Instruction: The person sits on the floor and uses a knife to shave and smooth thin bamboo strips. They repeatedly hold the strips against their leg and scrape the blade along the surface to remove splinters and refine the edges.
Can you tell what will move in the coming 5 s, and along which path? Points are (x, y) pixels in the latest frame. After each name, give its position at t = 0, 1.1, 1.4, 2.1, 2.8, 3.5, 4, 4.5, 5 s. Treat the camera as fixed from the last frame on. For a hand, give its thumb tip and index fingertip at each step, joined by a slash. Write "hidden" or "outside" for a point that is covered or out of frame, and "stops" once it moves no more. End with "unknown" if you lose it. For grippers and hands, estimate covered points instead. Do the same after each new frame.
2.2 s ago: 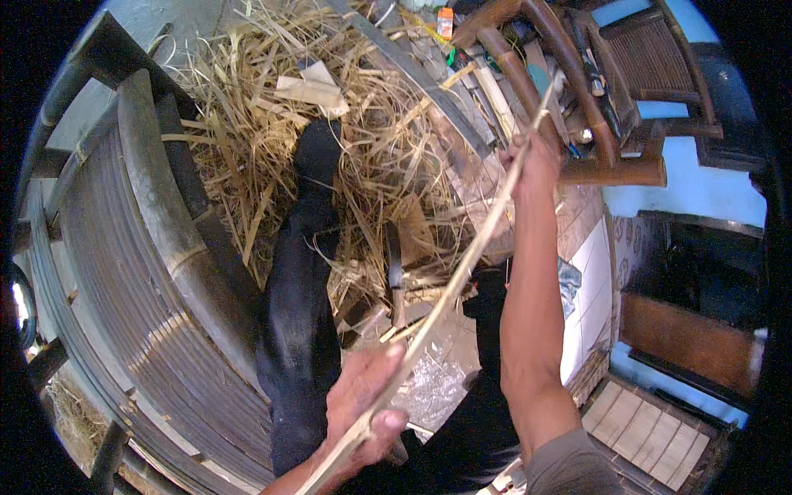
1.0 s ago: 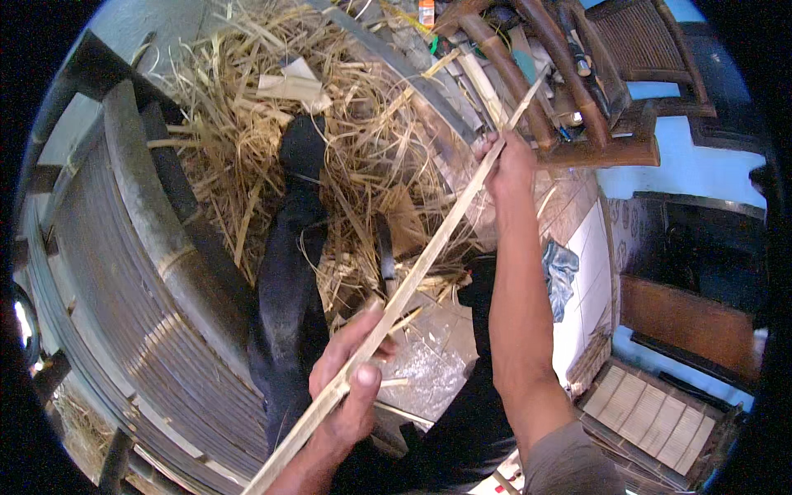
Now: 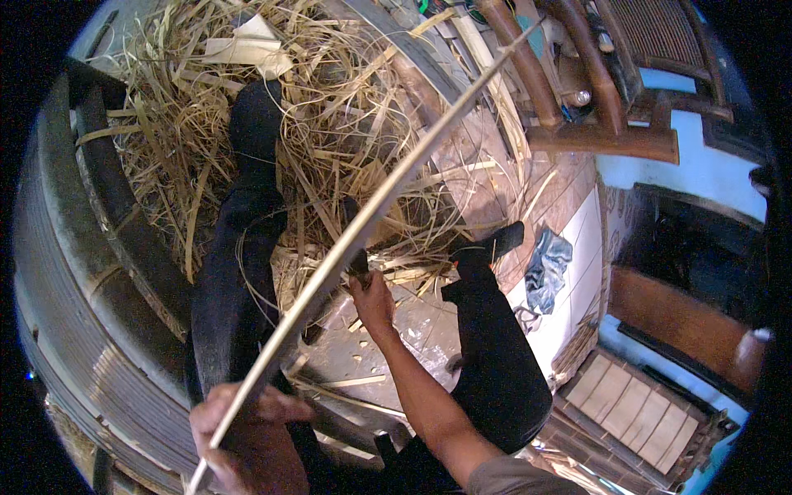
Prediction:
long thin bamboo strip: (337, 257) (244, 290) (267, 267) hidden hidden hidden hidden hidden outside
knife with wooden handle: (358, 254) (409, 295) (441, 302) (447, 395) (428, 369) (433, 388) (415, 386) (402, 381) (399, 374)
left hand: (193, 452)/(211, 378) (169, 431)/(187, 344) (184, 420)/(200, 335) unknown
right hand: (352, 281)/(369, 275) (389, 318)/(401, 316) (404, 318)/(409, 317) (387, 367)/(392, 361) (370, 352)/(377, 335) (372, 371)/(378, 347) (357, 367)/(384, 331) (348, 358)/(381, 323) (344, 369)/(368, 333)

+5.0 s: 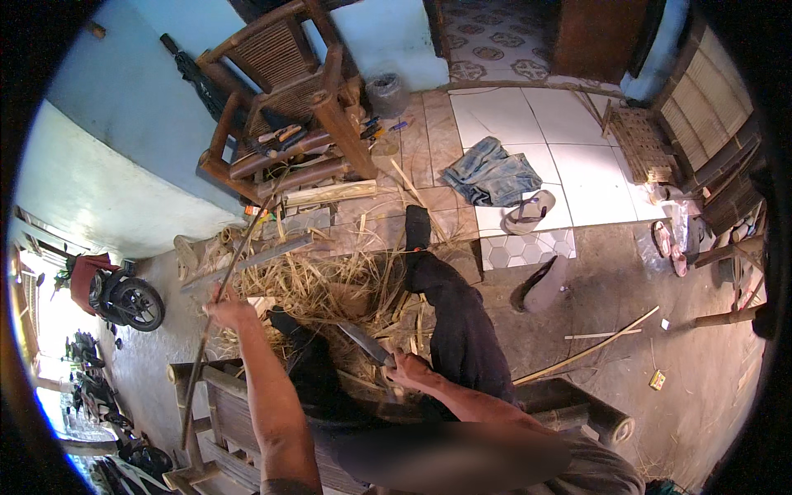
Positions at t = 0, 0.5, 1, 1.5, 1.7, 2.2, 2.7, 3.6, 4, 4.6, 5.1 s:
long thin bamboo strip: (213, 312) (258, 321) (236, 340) (208, 407) (203, 426) (167, 429) (176, 435) (173, 424) (180, 403) (197, 370) (215, 360)
knife with wooden handle: (375, 350) (379, 352) (383, 353) (405, 333) (402, 334) (366, 371) (199, 407) (279, 370) (292, 371) (319, 341) (352, 323)
left hand: (203, 307)/(214, 291) (240, 336)/(245, 328) (216, 366)/(225, 353) outside/(159, 485) unknown
right hand: (384, 373)/(394, 347) (390, 372)/(398, 347) (396, 373)/(407, 357) (409, 349)/(414, 349) (407, 350)/(413, 349) (367, 390)/(379, 363) (251, 449)/(256, 422) (282, 394)/(297, 380) (296, 378)/(312, 370) (322, 348)/(339, 340) (354, 333)/(370, 330)

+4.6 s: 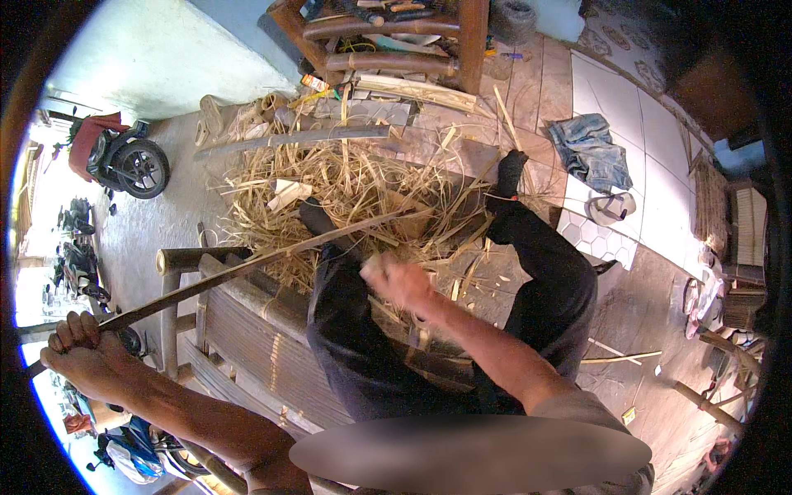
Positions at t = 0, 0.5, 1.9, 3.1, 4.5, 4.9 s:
long thin bamboo strip: (204, 285) (226, 260) (126, 335) (174, 413) (199, 315) (212, 289)
knife with wooden handle: (369, 260) (403, 245) (435, 289) (315, 345) (354, 256) (340, 255)
left hand: (48, 333)/(69, 348) (50, 302)/(63, 305) (52, 377)/(71, 351) unknown
right hand: (373, 271)/(390, 264) (404, 259)/(419, 258) (443, 311)/(426, 329) (328, 369)/(343, 341) (361, 276)/(381, 270) (360, 276)/(375, 267)

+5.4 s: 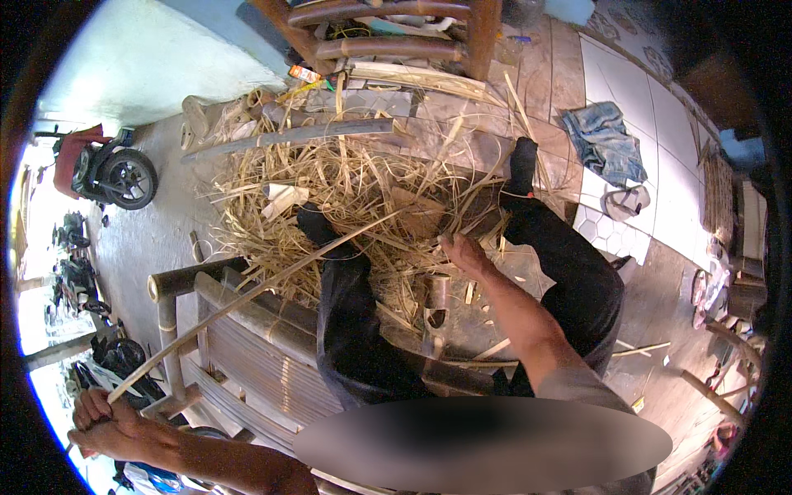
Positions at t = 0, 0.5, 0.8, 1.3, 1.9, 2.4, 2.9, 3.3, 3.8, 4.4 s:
long thin bamboo strip: (229, 307) (204, 337) (155, 427) outside outside outside outside outside (197, 450) (187, 431)
knife with wooden handle: (433, 239) (433, 246) (416, 294) (249, 439) (282, 444) (357, 357) (379, 389) (351, 402) (365, 317) (420, 257)
right hand: (433, 242)/(448, 247) (443, 251)/(454, 246) (411, 309)/(424, 298) (354, 473)/(361, 428) (384, 480)/(388, 438) (403, 393)/(414, 368) (409, 421)/(412, 388) (381, 431)/(379, 390) (375, 366)/(394, 330) (421, 278)/(430, 277)

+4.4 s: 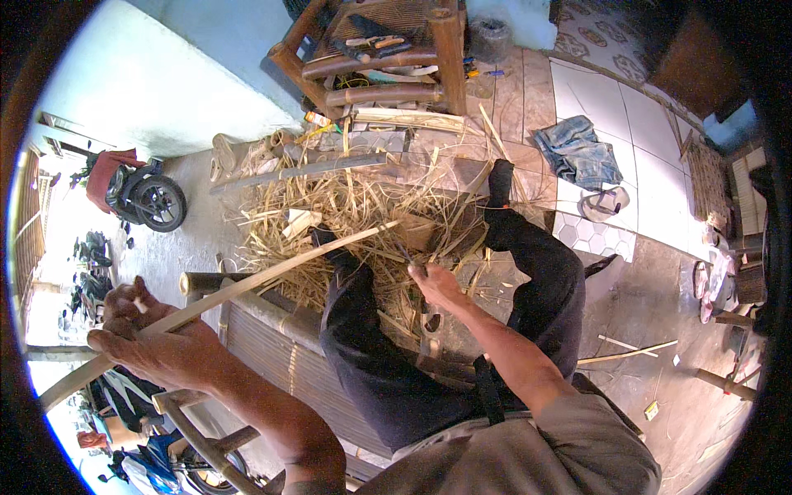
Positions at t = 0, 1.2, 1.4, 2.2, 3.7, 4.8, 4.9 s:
long thin bamboo strip: (210, 301) (263, 250) (262, 249) (270, 237) (279, 244) (281, 243) (288, 241)
knife with wooden handle: (406, 256) (388, 252) (412, 238) (319, 249) (374, 246) (416, 237) (408, 252)
left hand: (109, 329)/(118, 290) (191, 273)/(228, 268) (193, 273)/(228, 258) (202, 253)/(238, 250) (219, 250)/(235, 248) (209, 244)/(217, 237) (215, 237)/(227, 253)
right hand: (406, 272)/(417, 275) (401, 251)/(416, 251) (412, 240)/(429, 250) (347, 272)/(365, 268) (384, 252)/(396, 257) (414, 244)/(422, 247) (414, 255)/(424, 250)

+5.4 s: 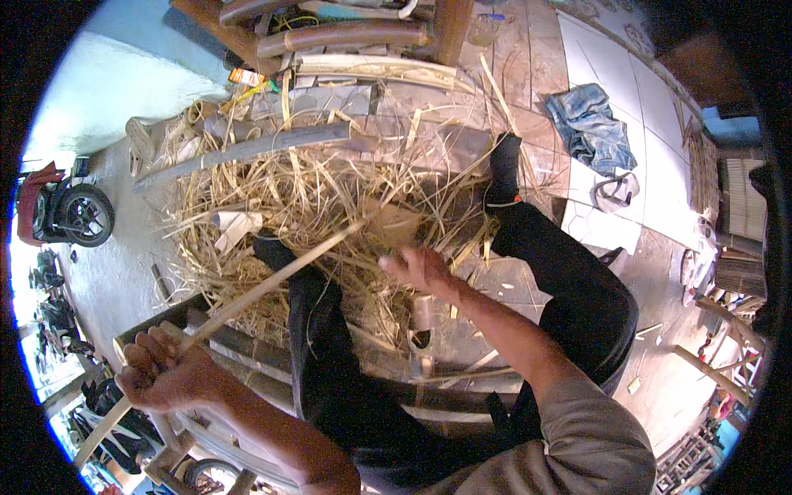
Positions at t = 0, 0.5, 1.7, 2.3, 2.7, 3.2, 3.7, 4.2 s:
long thin bamboo strip: (217, 322) (212, 326) outside outside (345, 477) (539, 407) hidden hidden
knife with wooden handle: (369, 257) (391, 233) (430, 412) (456, 290) (461, 363) (682, 295) (533, 295) (436, 338)
left hand: (119, 362)/(150, 385) (115, 361)/(146, 377) outside unknown
right hand: (385, 263)/(402, 263) (399, 252)/(419, 256) (432, 432)/(439, 400) (453, 310)/(458, 309) (492, 397)/(440, 384) (677, 326)/(627, 327) (528, 354)/(524, 336) (455, 367)/(460, 338)

